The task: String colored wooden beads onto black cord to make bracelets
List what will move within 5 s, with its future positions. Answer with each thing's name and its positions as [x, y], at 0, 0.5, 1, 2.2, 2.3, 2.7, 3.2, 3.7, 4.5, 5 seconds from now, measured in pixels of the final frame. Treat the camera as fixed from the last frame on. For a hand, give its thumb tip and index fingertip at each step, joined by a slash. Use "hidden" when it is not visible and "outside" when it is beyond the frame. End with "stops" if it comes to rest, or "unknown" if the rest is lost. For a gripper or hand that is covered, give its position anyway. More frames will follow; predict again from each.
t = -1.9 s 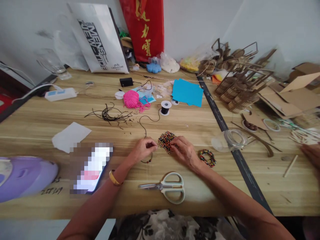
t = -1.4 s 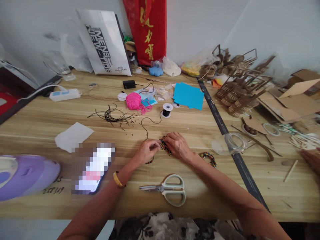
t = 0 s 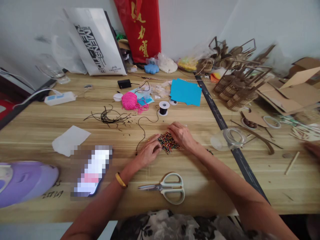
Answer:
thin partly beaded string: [150, 165] [149, 166] [149, 164] [149, 164] [149, 164] [149, 164] [148, 166] [148, 164] [148, 167] [148, 171]
left hand: [160, 149]/[162, 150] [161, 152]/[163, 153] [160, 148]/[161, 149] [161, 148]/[162, 150] [161, 148]/[162, 149] [162, 149]/[163, 149] [162, 149]/[164, 150] [161, 146]/[162, 147] [166, 146]/[166, 148] [166, 153]/[166, 155]
right hand: [170, 130]/[167, 130] [166, 120]/[164, 120] [167, 117]/[165, 118] [167, 132]/[164, 134] [166, 133]/[162, 135] [167, 136]/[163, 135] [169, 134]/[164, 136] [171, 132]/[167, 132] [169, 151]/[168, 150] [168, 158]/[166, 157]

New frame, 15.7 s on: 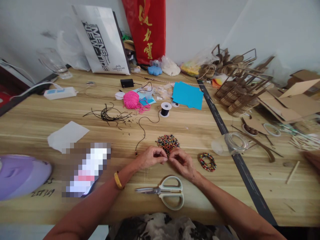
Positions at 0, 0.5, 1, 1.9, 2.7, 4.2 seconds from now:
left hand: [168, 161]/[166, 161] [168, 161]/[166, 160] [169, 158]/[166, 160] [169, 160]/[166, 160] [167, 161]/[166, 161] [165, 150]/[162, 152]

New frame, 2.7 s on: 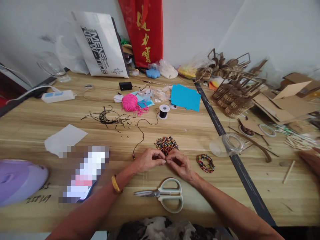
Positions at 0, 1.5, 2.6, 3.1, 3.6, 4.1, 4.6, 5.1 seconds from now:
thin partly beaded string: [145, 174] [144, 170] [145, 170] [144, 170] [144, 170] [145, 169] [145, 168] [146, 159]
left hand: [166, 163]/[165, 163] [163, 152]/[161, 154] [163, 151]/[160, 154] [163, 151]/[160, 153] [163, 151]/[160, 154] [163, 151]/[160, 153] [162, 150]/[159, 152] [157, 147]/[155, 149]
right hand: [168, 161]/[166, 162] [167, 157]/[165, 158] [172, 153]/[170, 154] [172, 153]/[170, 154] [172, 154]/[170, 155] [172, 157]/[171, 159] [170, 157]/[167, 156] [171, 156]/[168, 156]

